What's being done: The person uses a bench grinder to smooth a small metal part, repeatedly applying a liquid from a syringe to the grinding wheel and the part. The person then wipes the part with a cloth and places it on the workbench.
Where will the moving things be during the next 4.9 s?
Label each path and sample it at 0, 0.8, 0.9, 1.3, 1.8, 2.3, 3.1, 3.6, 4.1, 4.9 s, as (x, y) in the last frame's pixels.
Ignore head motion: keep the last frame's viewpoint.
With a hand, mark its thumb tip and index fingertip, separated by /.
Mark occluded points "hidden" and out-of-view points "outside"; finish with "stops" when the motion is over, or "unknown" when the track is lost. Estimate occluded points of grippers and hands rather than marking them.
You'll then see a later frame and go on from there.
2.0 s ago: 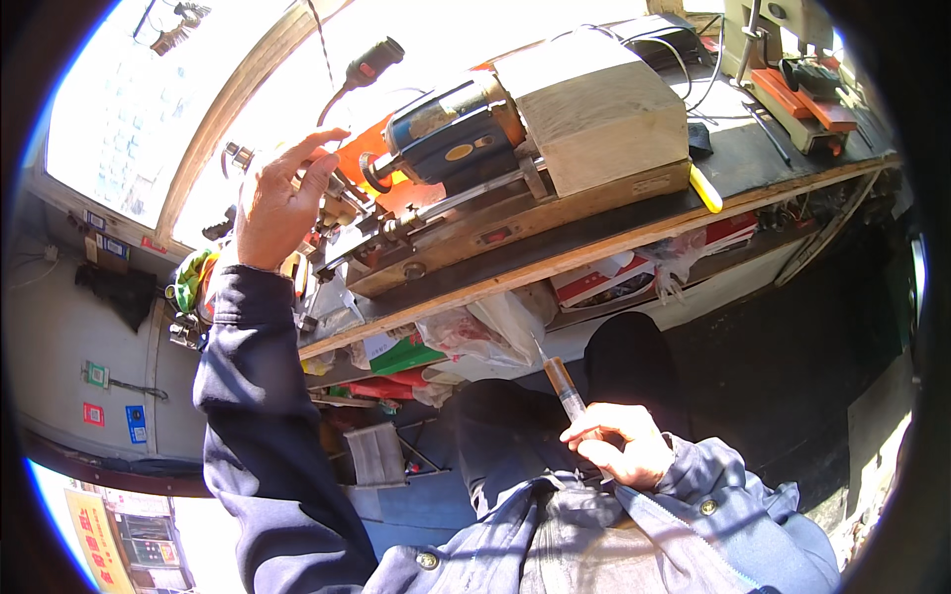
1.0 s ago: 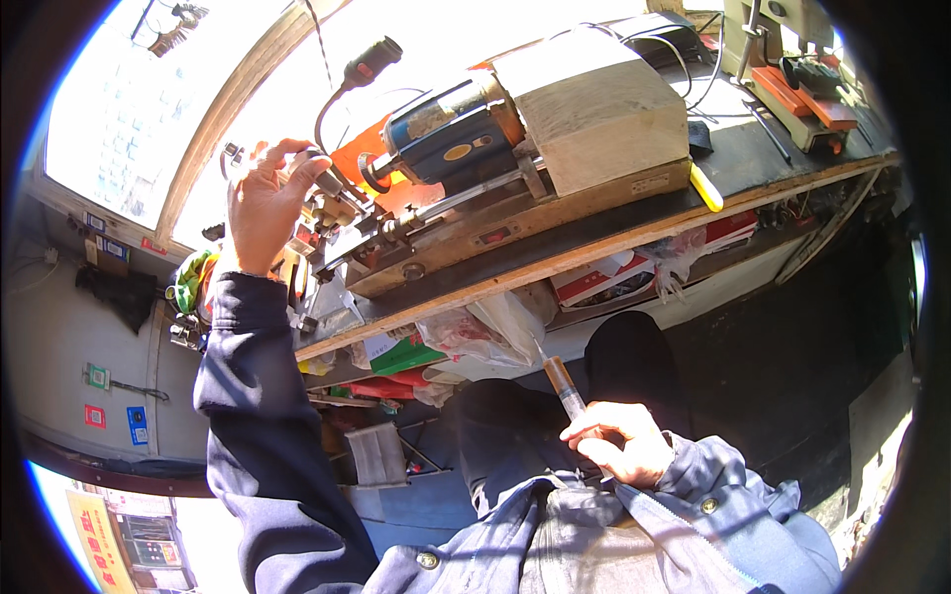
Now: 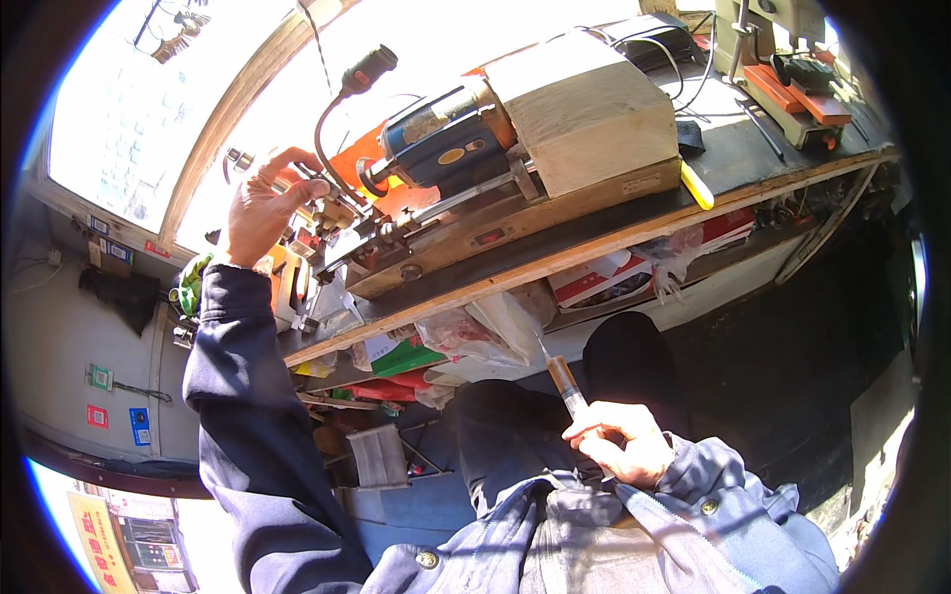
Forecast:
left hand: (325, 179)/(321, 166) (307, 172)/(311, 170) (308, 168)/(303, 167) (314, 161)/(313, 158) (315, 182)/(325, 163) (322, 185)/(320, 177) (329, 183)/(329, 176) (333, 183)/(328, 174) (320, 184)/(325, 180) (321, 179)/(332, 165)

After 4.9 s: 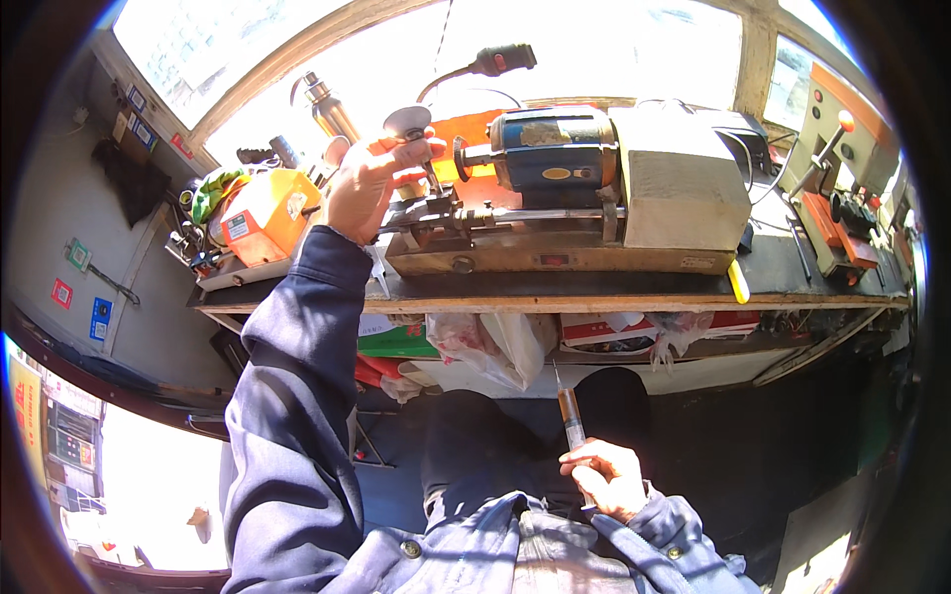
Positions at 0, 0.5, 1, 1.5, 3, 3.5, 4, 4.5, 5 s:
syringe with amber liquid: (574, 428) (575, 423) (576, 424) (575, 423) (576, 425) (553, 426) (490, 301) (488, 232) (481, 216)
metal thumbscrew with round flat head: (412, 132) (418, 139) (418, 128) (421, 128) (355, 222) (347, 229) (358, 235) stops
left hand: (418, 139)/(427, 130) (434, 148)/(434, 136) (449, 144)/(441, 136) (433, 149)/(444, 132) (382, 222)/(364, 209) (356, 234)/(347, 231) (368, 239)/(356, 236) (368, 246)/(354, 239) (370, 247)/(357, 241)
right hand: (574, 472)/(564, 463) (576, 468)/(567, 455) (577, 467)/(568, 454) (578, 469)/(568, 455) (579, 471)/(568, 456) (548, 515)/(557, 442) (495, 416)/(526, 311) (530, 272)/(514, 233) (534, 223)/(504, 219)

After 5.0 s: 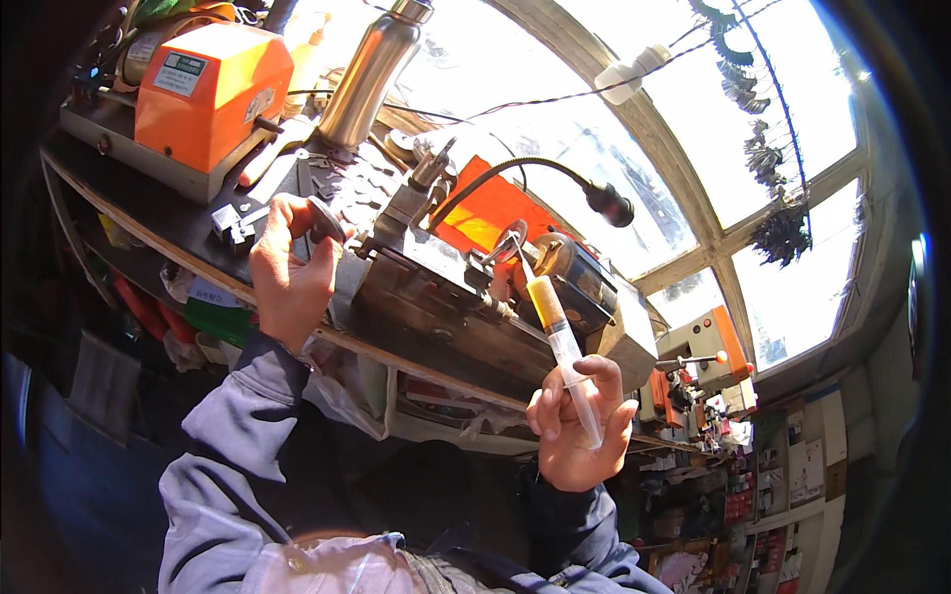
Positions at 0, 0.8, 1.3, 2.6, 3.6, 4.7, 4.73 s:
syringe with amber liquid: (565, 347) (564, 347) (565, 345) (563, 350) hidden (572, 366) (575, 369)

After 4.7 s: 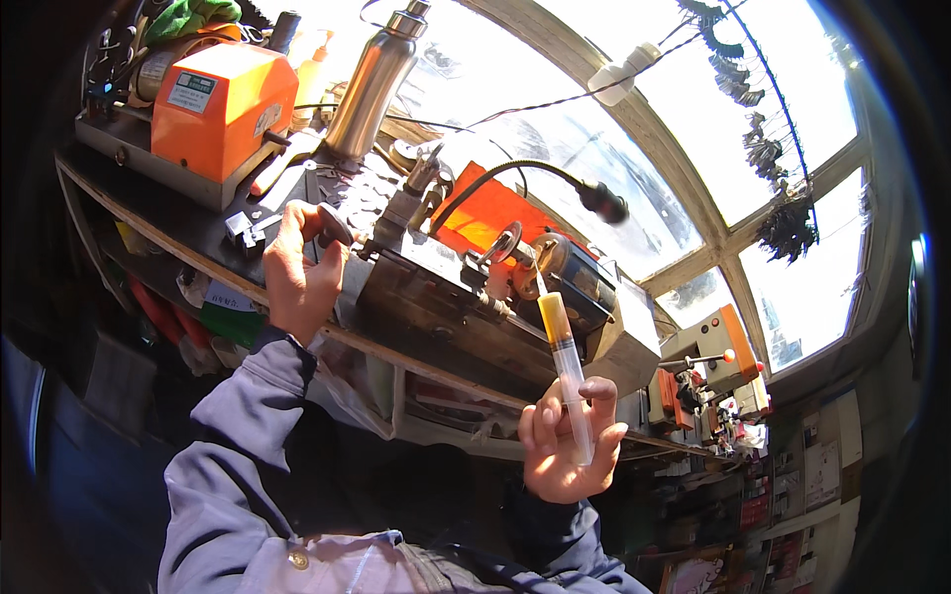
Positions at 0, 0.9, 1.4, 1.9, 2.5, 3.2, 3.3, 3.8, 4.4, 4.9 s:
syringe with amber liquid: (568, 362) (498, 473) (521, 481) (518, 484) (516, 483) stops
metal thumbscrew with round flat head: (333, 226) (429, 198) (498, 179) (490, 182) (503, 186) (493, 181) (491, 182) (496, 186) (497, 186) (503, 191)
left hand: (337, 238)/(331, 228) (455, 228)/(448, 205) (510, 208)/(495, 194) (503, 208)/(482, 197) (512, 212)/(502, 199) (498, 202)/(494, 188) (496, 202)/(491, 186) (501, 207)/(485, 193) (502, 208)/(485, 191) (509, 215)/(491, 201)
right hand: (635, 434)/(583, 386) (487, 538)/(492, 505) (502, 540)/(515, 514) (499, 545)/(513, 516) (496, 544)/(514, 516) (501, 536)/(522, 512) (501, 535)/(521, 511) (498, 535)/(519, 507) (500, 534)/(514, 511) (495, 538)/(512, 512)

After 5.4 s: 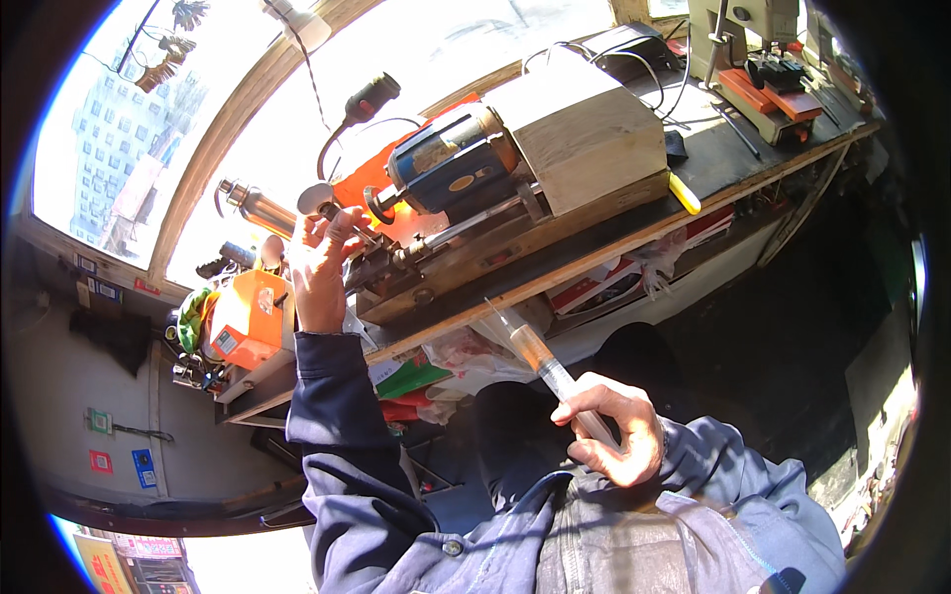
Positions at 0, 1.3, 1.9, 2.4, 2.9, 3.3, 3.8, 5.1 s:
right hand: (578, 447)/(564, 416) (577, 446)/(561, 416) (574, 446)/(563, 411) (575, 448)/(562, 416) (570, 451)/(558, 418) (566, 454)/(557, 418) stops

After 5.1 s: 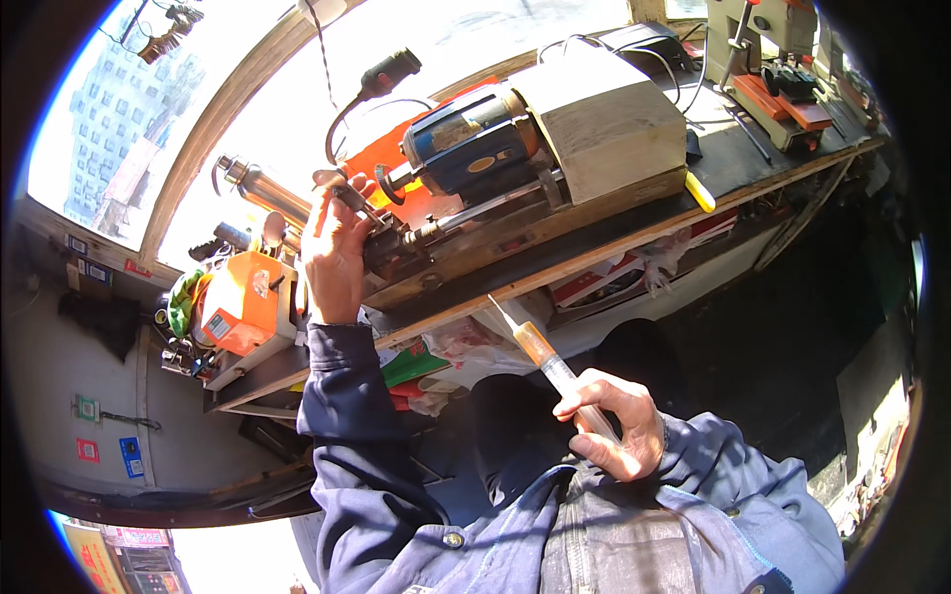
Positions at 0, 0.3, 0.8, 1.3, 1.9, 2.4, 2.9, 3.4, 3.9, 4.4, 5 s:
metal thumbscrew with round flat head: (339, 187) (339, 186) (339, 185) (338, 185) (337, 185) (346, 186) (358, 175) stops
left hand: (337, 198)/(345, 182) (348, 197)/(353, 186) (348, 199)/(349, 181) (356, 196)/(354, 187) (358, 206)/(350, 191) (357, 196)/(370, 190) (383, 188)/(370, 182) (381, 186)/(372, 184) (378, 190)/(370, 189) (364, 190)/(365, 179) (380, 183)/(369, 195)
right hand: (574, 446)/(565, 410) (574, 448)/(564, 410) (572, 445)/(563, 411) (570, 450)/(559, 413) (572, 447)/(564, 411) (577, 441)/(567, 408) (580, 431)/(573, 402) (575, 427)/(564, 396) stops

